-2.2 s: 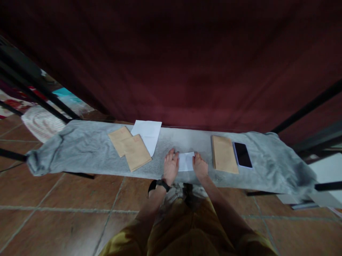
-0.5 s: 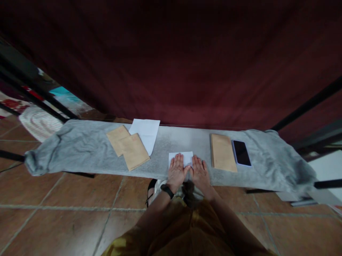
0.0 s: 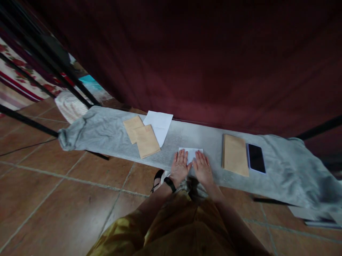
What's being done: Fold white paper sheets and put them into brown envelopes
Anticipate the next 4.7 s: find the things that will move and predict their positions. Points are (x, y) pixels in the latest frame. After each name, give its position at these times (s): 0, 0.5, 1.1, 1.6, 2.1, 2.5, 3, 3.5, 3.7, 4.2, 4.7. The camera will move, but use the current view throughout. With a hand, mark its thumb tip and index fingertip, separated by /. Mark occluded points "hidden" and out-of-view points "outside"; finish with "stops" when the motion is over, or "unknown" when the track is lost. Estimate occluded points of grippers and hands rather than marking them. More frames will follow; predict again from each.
left hand: (190, 164)/(187, 153) (190, 164)/(188, 153) (188, 163)/(183, 151) (187, 161)/(184, 151) (193, 161)/(193, 152) (188, 159)/(187, 150) (184, 160)/(181, 150) (191, 170)/(193, 159) (189, 172)/(191, 160) (186, 171)/(184, 160) (183, 157)/(181, 152)
right hand: (194, 163)/(196, 154) (192, 161)/(193, 153) (197, 163)/(200, 154) (199, 164)/(202, 155) (198, 162)/(198, 154) (196, 163)/(197, 154) (200, 165)/(203, 156) (193, 170)/(192, 159) (194, 173)/(194, 162) (199, 175)/(201, 163) (199, 174)/(201, 163)

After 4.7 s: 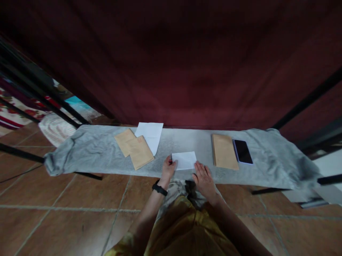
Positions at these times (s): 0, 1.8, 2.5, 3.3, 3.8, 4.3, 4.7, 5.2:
right hand: (194, 175)/(194, 165) (199, 163)/(200, 158) (198, 168)/(196, 164) (186, 165)/(186, 158) (189, 164)/(191, 156) (192, 164)/(192, 156) (185, 160)/(185, 154) (188, 161)/(189, 153)

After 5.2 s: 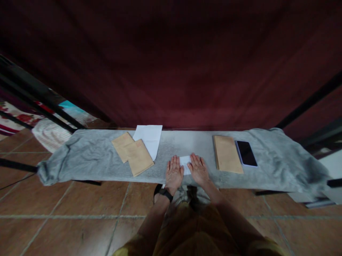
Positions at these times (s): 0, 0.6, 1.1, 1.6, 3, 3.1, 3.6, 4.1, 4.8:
left hand: (181, 168)/(179, 158) (177, 168)/(173, 159) (173, 170)/(171, 160) (193, 173)/(188, 163) (189, 167)/(189, 158) (189, 167)/(189, 157) (189, 167)/(189, 157) (190, 166)/(189, 157) (178, 169)/(174, 160)
right hand: (189, 165)/(191, 157) (196, 166)/(198, 157) (200, 168)/(200, 159) (193, 174)/(190, 165) (191, 165)/(190, 159) (190, 164)/(189, 158) (192, 165)/(193, 158) (195, 172)/(195, 162) (198, 180)/(197, 169)

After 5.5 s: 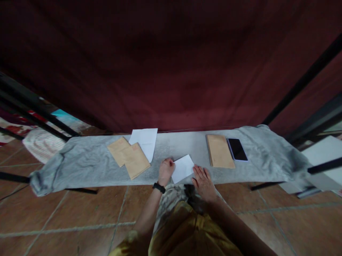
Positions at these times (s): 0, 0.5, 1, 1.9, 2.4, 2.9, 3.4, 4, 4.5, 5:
folded white paper: (182, 169) (188, 157) (181, 162) (180, 159) (179, 161) (178, 162) (178, 163) (177, 164) (180, 161) (180, 161)
brown envelope: (136, 161) (136, 161) (136, 161) (136, 161) (136, 161) (136, 161) (136, 160) (157, 165) (168, 168) (171, 171)
left hand: (174, 164)/(175, 164) (169, 158)/(174, 158) unknown
right hand: (194, 179)/(192, 168) (191, 165)/(187, 164) (198, 165)/(197, 160) (188, 171)/(186, 164) (179, 167)/(178, 161) (183, 168)/(183, 159) (183, 168)/(183, 159) (181, 169)/(178, 164) (184, 174)/(180, 171) (192, 172)/(189, 172)

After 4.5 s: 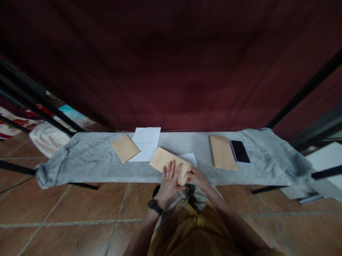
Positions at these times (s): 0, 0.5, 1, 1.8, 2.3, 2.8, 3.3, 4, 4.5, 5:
folded white paper: (188, 160) (188, 160) (188, 160) (188, 160) (188, 160) (188, 160) (186, 161) (185, 161) (188, 160) (189, 167)
brown envelope: (170, 166) (174, 170) (174, 170) (184, 177) (188, 185) (185, 183) (168, 175) (160, 177) (160, 178) (166, 179)
left hand: (184, 186)/(181, 165) (182, 185)/(184, 161) (186, 180)/(186, 161) (182, 188)/(184, 167) (184, 193)/(190, 174) (187, 195)/(193, 176) (171, 182)/(167, 163) (165, 184)/(159, 166) (165, 184)/(159, 166) (172, 187)/(167, 166)
right hand: (187, 174)/(182, 170) (194, 171)/(191, 172) (192, 168)/(189, 169) (199, 174)/(194, 176) unknown

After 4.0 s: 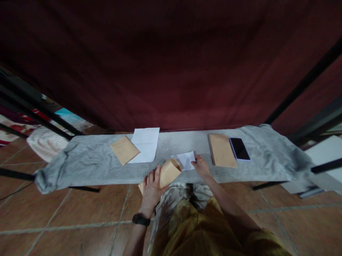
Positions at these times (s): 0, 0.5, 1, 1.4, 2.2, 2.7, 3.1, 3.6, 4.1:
folded white paper: (184, 161) (188, 160) (189, 167) (191, 166) (195, 163) (199, 163) hidden hidden hidden
brown envelope: (160, 178) (161, 178) (167, 179) (172, 179) (174, 173) (176, 161) (178, 160) (179, 155) (179, 154)
left hand: (165, 184)/(159, 166) (166, 184)/(159, 166) (172, 187)/(167, 167) (179, 188)/(174, 166) (179, 183)/(175, 164) (179, 171)/(175, 168) (186, 172)/(180, 168) (179, 166)/(175, 158) (184, 157)/(183, 149)
right hand: (193, 162)/(194, 160) (199, 160)/(198, 160) (194, 166)/(194, 170) (192, 172)/(191, 176) (191, 166)/(191, 168) (194, 164)/(192, 165) (194, 166)/(193, 166) (197, 165)/(195, 161) (191, 171)/(184, 165)

